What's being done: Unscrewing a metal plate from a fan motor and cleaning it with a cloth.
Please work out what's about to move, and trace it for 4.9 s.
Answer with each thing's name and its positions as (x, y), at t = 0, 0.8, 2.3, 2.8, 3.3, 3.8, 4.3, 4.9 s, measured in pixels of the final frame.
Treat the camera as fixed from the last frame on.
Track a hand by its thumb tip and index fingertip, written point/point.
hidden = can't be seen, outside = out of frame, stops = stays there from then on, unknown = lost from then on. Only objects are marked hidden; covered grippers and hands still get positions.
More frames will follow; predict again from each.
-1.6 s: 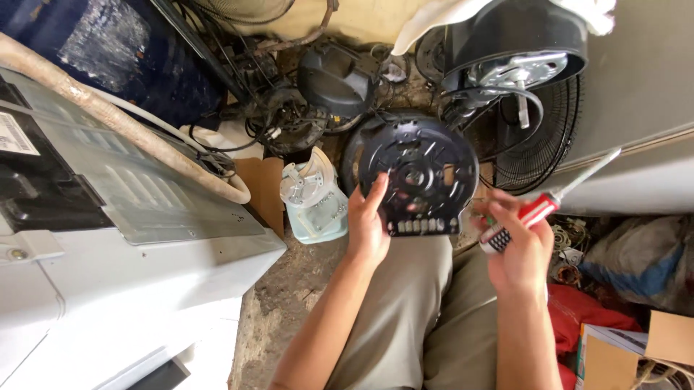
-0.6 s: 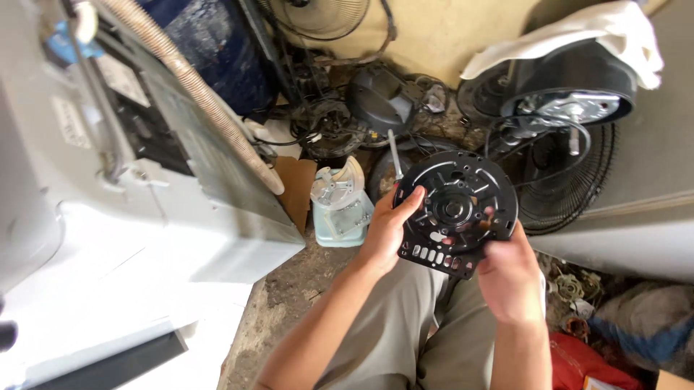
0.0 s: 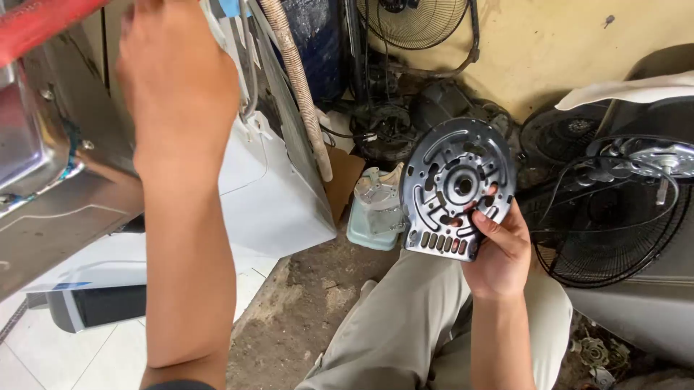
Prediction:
black perforated metal plate: (460, 187) (469, 196) (523, 202) (532, 211) (531, 246) (529, 297) (528, 282) (523, 247)
red-handled screwdriver: (373, 150) (120, 77) hidden hidden hidden hidden hidden hidden
white cloth: (634, 89) (634, 89) (679, 94) outside (551, 301) (569, 320) (571, 304) (583, 285)
left hand: (176, 53)/outside (275, 85)/(241, 61) (479, 182)/(509, 186) (489, 194)/(518, 194) (489, 220)/(514, 221) (509, 270)/(502, 283) (513, 246)/(513, 237) (493, 216)/(510, 220)
right hand: (477, 214)/(487, 186) (486, 224)/(494, 201) outside outside (539, 308)/(554, 289) (552, 322)/(568, 309) (567, 310)/(578, 290) (577, 283)/(591, 271)

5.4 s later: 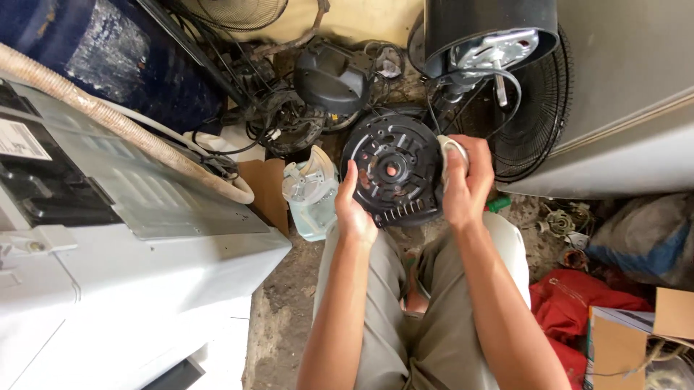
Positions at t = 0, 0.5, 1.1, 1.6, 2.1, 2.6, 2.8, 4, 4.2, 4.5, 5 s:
black perforated metal plate: (394, 170) (391, 167) (412, 187) (407, 183) (415, 164) (424, 168) (407, 187) (417, 162) (415, 160) (420, 162) (412, 186)
white cloth: (452, 155) (447, 162) (440, 161) (427, 156) (396, 177) (394, 175) (421, 167) (402, 176) (404, 170) (402, 173) (432, 163)
left hand: (355, 159)/(369, 150) (338, 158)/(370, 144) (398, 203)/(419, 171) (406, 211)/(412, 166) (398, 208)/(400, 166) (407, 215)/(409, 172) (410, 224)/(416, 187) (400, 210)/(408, 157) (400, 209)/(412, 153) (398, 210)/(408, 158) (407, 224)/(409, 172)
right hand: (455, 150)/(450, 141) (427, 156)/(439, 175) (441, 176)/(447, 149) (427, 173)/(424, 151) (401, 194)/(386, 177) (394, 191)/(385, 184) (419, 170)/(419, 162) (400, 186)/(395, 183) (403, 179)/(400, 174) (401, 181)/(396, 176) (430, 165)/(428, 162)

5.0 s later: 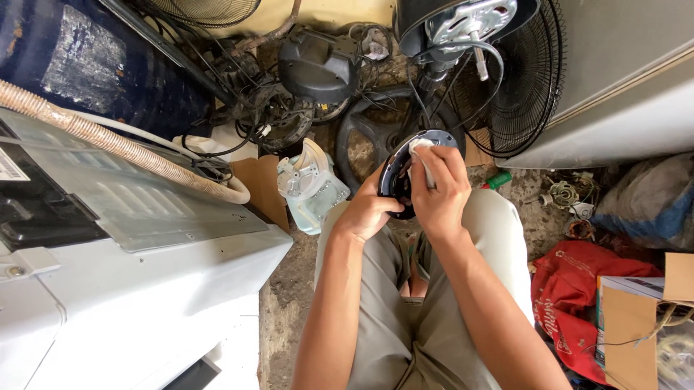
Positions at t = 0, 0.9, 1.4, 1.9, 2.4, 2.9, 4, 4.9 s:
black perforated metal plate: (406, 175) (398, 174) (402, 171) (431, 159) (432, 164) (398, 169) (390, 159) (396, 170)
white cloth: (421, 152) (418, 142) (425, 138) (401, 148) (389, 159) (441, 136) (458, 151) (417, 146)
left hand: (403, 215)/(402, 161) (387, 200)/(381, 165) (386, 206)/(371, 173) (384, 199)/(385, 144) (384, 205)/(383, 155) (376, 202)/(376, 168) (364, 173)/(352, 142) (382, 181)/(384, 138)
right hand: (419, 154)/(416, 151) (414, 155)/(409, 146) (424, 150)/(421, 137) (402, 165)/(394, 152) (388, 174)/(378, 163) (443, 146)/(439, 127) (472, 139)/(477, 131) (421, 157)/(415, 142)

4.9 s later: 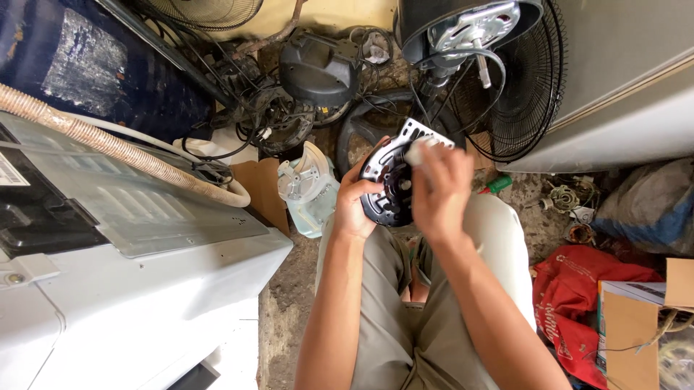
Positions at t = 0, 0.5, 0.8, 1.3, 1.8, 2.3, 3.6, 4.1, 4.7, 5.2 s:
black perforated metal plate: (398, 177) (398, 179) (389, 162) (380, 165) (379, 163) (390, 159) (390, 166) (392, 169) (370, 162) (386, 160)
white cloth: (419, 153) (416, 162) (372, 177) (407, 161) (403, 166) (379, 175) (419, 163) (411, 158) (400, 165) (427, 148)
left hand: (383, 188)/(386, 144) (390, 206)/(397, 161) (362, 190)/(359, 142) (355, 193)/(349, 140) (352, 192)/(348, 138) (364, 194)/(363, 142) (362, 191)/(360, 150) (373, 200)/(375, 152) (349, 192)/(345, 158) (354, 166)/(362, 145)
right hand: (423, 163)/(417, 148) (418, 168)/(417, 154) (368, 195)/(360, 188) (409, 172)/(406, 158) (408, 174)/(400, 163) (381, 186)/(372, 173) (419, 172)/(414, 161) (411, 165)/(406, 155) (398, 174)/(392, 165) (421, 158)/(420, 148)

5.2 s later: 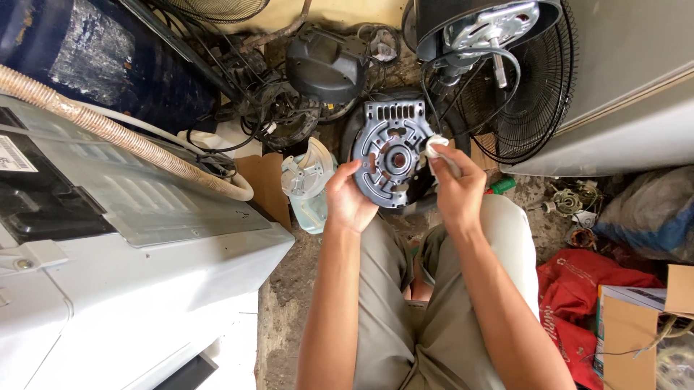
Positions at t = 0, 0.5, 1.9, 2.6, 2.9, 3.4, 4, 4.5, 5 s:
black perforated metal plate: (395, 158) (387, 154) (373, 150) (384, 153) (399, 158) (402, 159) (400, 158) (399, 157) (407, 148)
white cloth: (436, 147) (439, 155) (387, 170) (406, 157) (425, 147) (421, 150) (418, 150) (416, 152) (405, 158)
left hand: (362, 163)/(371, 142) (379, 162)/(366, 154) (371, 166)/(354, 160) (382, 172)/(368, 165) (397, 175)/(387, 164) (398, 180)/(392, 170) (394, 179)/(388, 171) (393, 179)/(388, 173) (389, 179)/(382, 176)
right hand: (429, 157)/(429, 146) (432, 150)/(434, 139) (388, 187)/(379, 172) (405, 175)/(400, 156) (422, 165)/(422, 144) (416, 169)/(416, 147) (418, 168)/(414, 147) (417, 169)/(413, 148) (403, 176)/(397, 161)

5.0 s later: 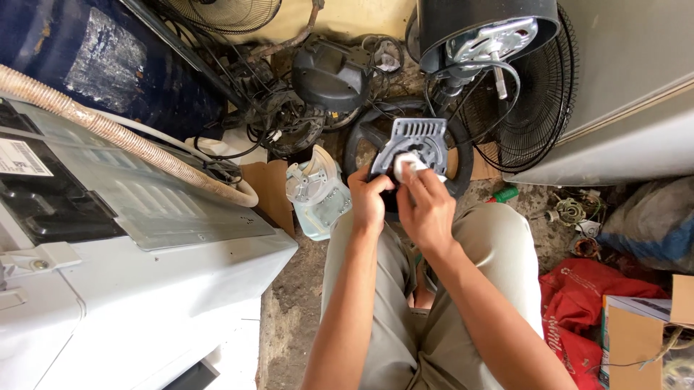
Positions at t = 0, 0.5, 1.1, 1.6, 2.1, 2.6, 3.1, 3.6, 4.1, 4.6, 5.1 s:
black perforated metal plate: (410, 155) (407, 166) (413, 171) (369, 159) (388, 156) (397, 161) (407, 174) (411, 180) (431, 158) (436, 147) (424, 149)
white cloth: (409, 165) (421, 152) (445, 139) (408, 174) (433, 180) (419, 170) (440, 168) (453, 163) (451, 166) (445, 169) (438, 171)
left hand: (393, 185)/(386, 183) (399, 188)/(398, 191) (400, 190)/(409, 174) (350, 164)/(350, 144) (371, 159)/(365, 158) (358, 150)/(375, 149) (371, 157)/(380, 164) (394, 167)/(404, 161) (395, 157)/(406, 150) (395, 155)/(406, 148) (385, 156)/(395, 150)
right hand: (406, 183)/(401, 168) (414, 174)/(413, 154) (446, 158)/(448, 138) (405, 186)/(399, 179) (449, 170)/(443, 166) (403, 187)/(392, 176) (414, 174)/(409, 166) (427, 168)/(420, 157) (415, 171)/(409, 157) (404, 179)/(396, 162) (406, 182)/(397, 159)

